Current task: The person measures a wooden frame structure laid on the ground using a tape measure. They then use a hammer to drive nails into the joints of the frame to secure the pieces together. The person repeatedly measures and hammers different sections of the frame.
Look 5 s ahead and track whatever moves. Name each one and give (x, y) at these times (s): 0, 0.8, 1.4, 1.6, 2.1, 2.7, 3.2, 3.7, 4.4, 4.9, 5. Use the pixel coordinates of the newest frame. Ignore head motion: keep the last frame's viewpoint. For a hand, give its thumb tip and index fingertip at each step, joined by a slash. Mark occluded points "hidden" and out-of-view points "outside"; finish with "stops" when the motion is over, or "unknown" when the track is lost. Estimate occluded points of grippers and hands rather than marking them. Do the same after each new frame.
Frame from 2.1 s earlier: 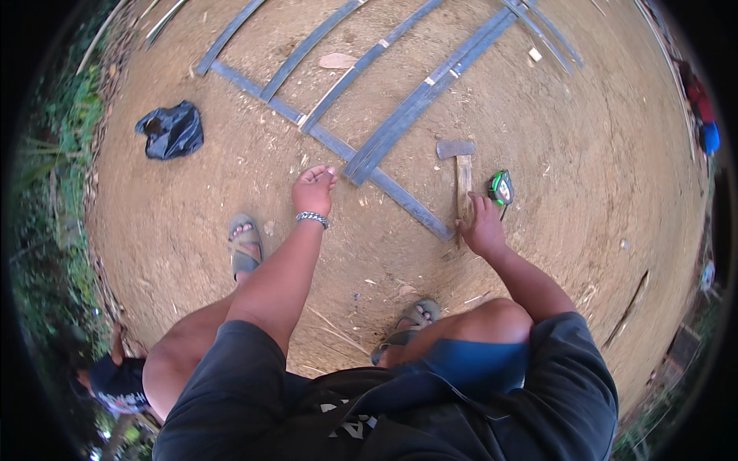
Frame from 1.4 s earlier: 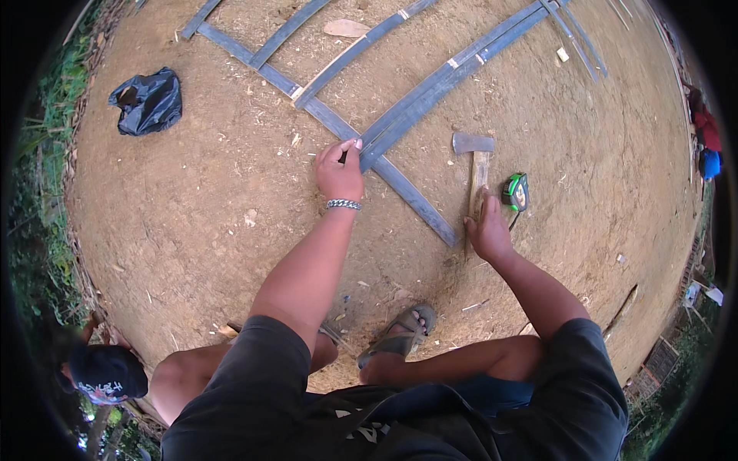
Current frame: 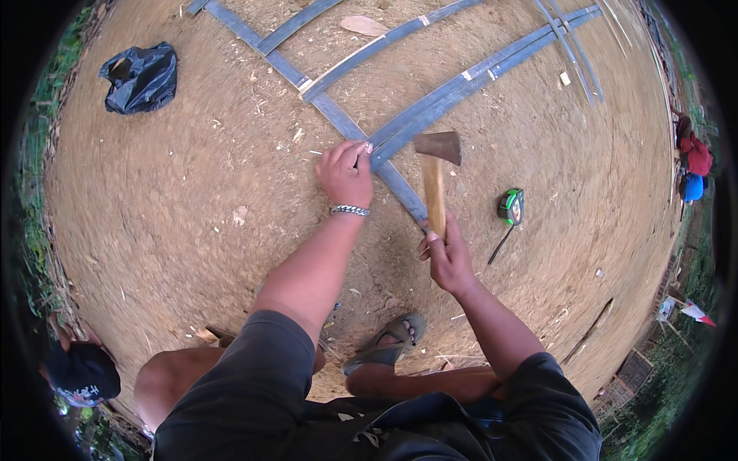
wooden-handled hatchet: (435, 179) (402, 171) (397, 173) (412, 174) (399, 172) (399, 174) (412, 167) (416, 166) (398, 177) (419, 190) (399, 183)
left hand: (368, 149)/(366, 147) (368, 154)/(367, 148) (369, 154)/(369, 149) (369, 154)/(369, 149) (368, 156)/(368, 152) (368, 155)/(369, 151) (370, 172)/(360, 155) stops
right hand: (430, 236)/(437, 206) (415, 223)/(420, 187) (415, 221)/(419, 187) (415, 221)/(422, 185) (413, 223)/(417, 186) (413, 225)/(417, 191) (420, 216)/(427, 186) (415, 220)/(424, 186) (408, 221)/(417, 189) stops

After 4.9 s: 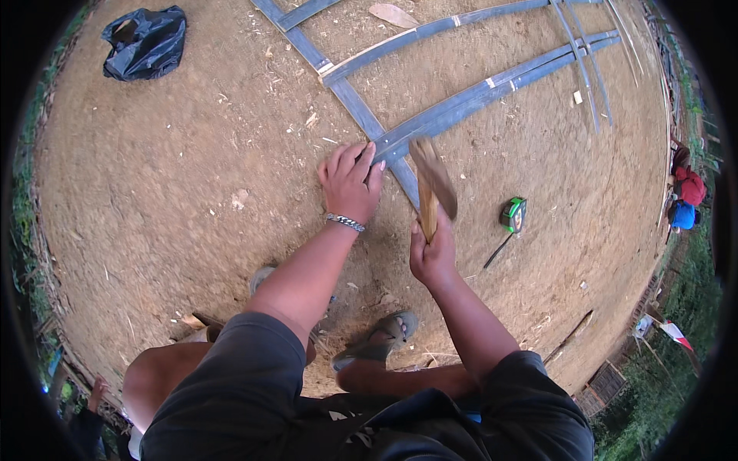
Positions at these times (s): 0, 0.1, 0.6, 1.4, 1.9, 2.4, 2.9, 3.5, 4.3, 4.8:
wooden-handled hatchet: (429, 190) (408, 180) (416, 178) (415, 176) (440, 194) (438, 189) (421, 175) (451, 215) (403, 174) (414, 176)

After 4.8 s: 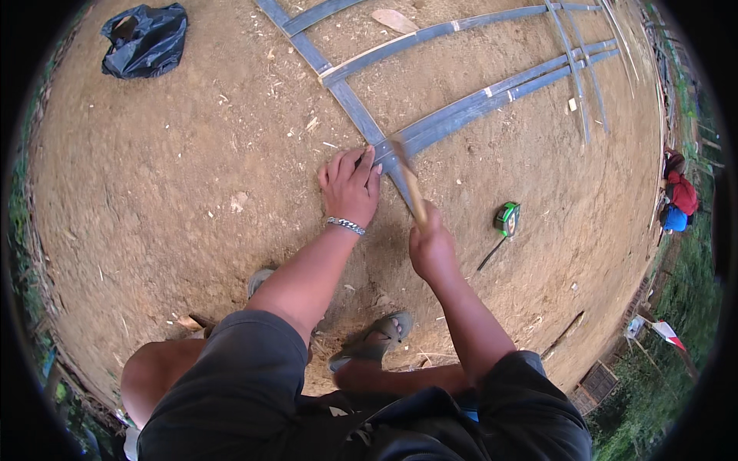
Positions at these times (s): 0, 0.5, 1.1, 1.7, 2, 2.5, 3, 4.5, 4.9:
wooden-handled hatchet: (411, 181) (469, 186) (465, 181) (465, 182) (462, 179) (462, 190) (480, 202) (319, 39) (316, 32)
left hand: (375, 170)/(370, 152) (366, 162)/(366, 148) (351, 155)/(349, 157) (345, 154)/(342, 156) (295, 112)/(278, 90) (127, 94)/(120, 79) (185, 4)/(177, 7) outside/(223, 1) outside
right hand: (416, 227)/(423, 200) (468, 227)/(481, 204) (464, 229)/(481, 206) (475, 237)/(476, 202) (466, 240)/(475, 200) (463, 245)/(478, 208) (454, 235)/(467, 228) (287, 88)/(321, 76) (284, 84)/(316, 70)

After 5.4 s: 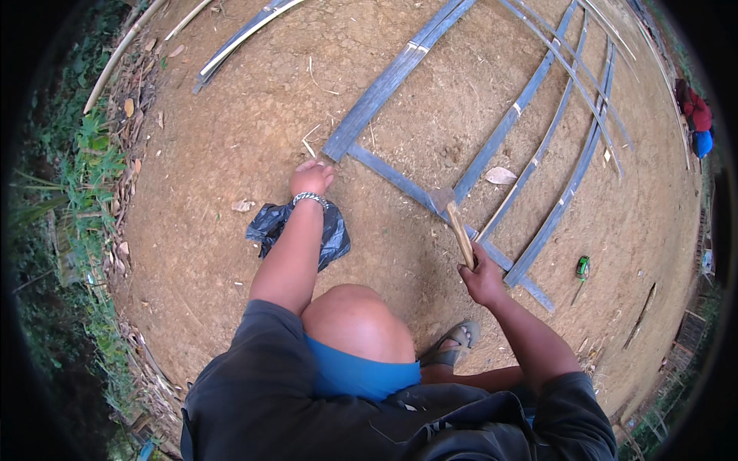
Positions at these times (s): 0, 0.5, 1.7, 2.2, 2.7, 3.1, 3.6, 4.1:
wooden-handled hatchet: (455, 222) (466, 246) (390, 229) (378, 234) (379, 233) (374, 228) stops
left hand: (321, 160)/(319, 159) (266, 209)/(270, 217) (285, 231)/(283, 226) (273, 227)/(274, 221) (248, 216)/(248, 210) (315, 158)/(314, 146) (332, 162)/(329, 142) (330, 160)/(331, 139)
right hand: (461, 268)/(469, 243) (502, 269)/(494, 247) (408, 274)/(414, 249) (402, 276)/(401, 254) (401, 277)/(404, 253) (387, 257)/(398, 230) (369, 229)/(382, 205) (389, 244)/(404, 224)

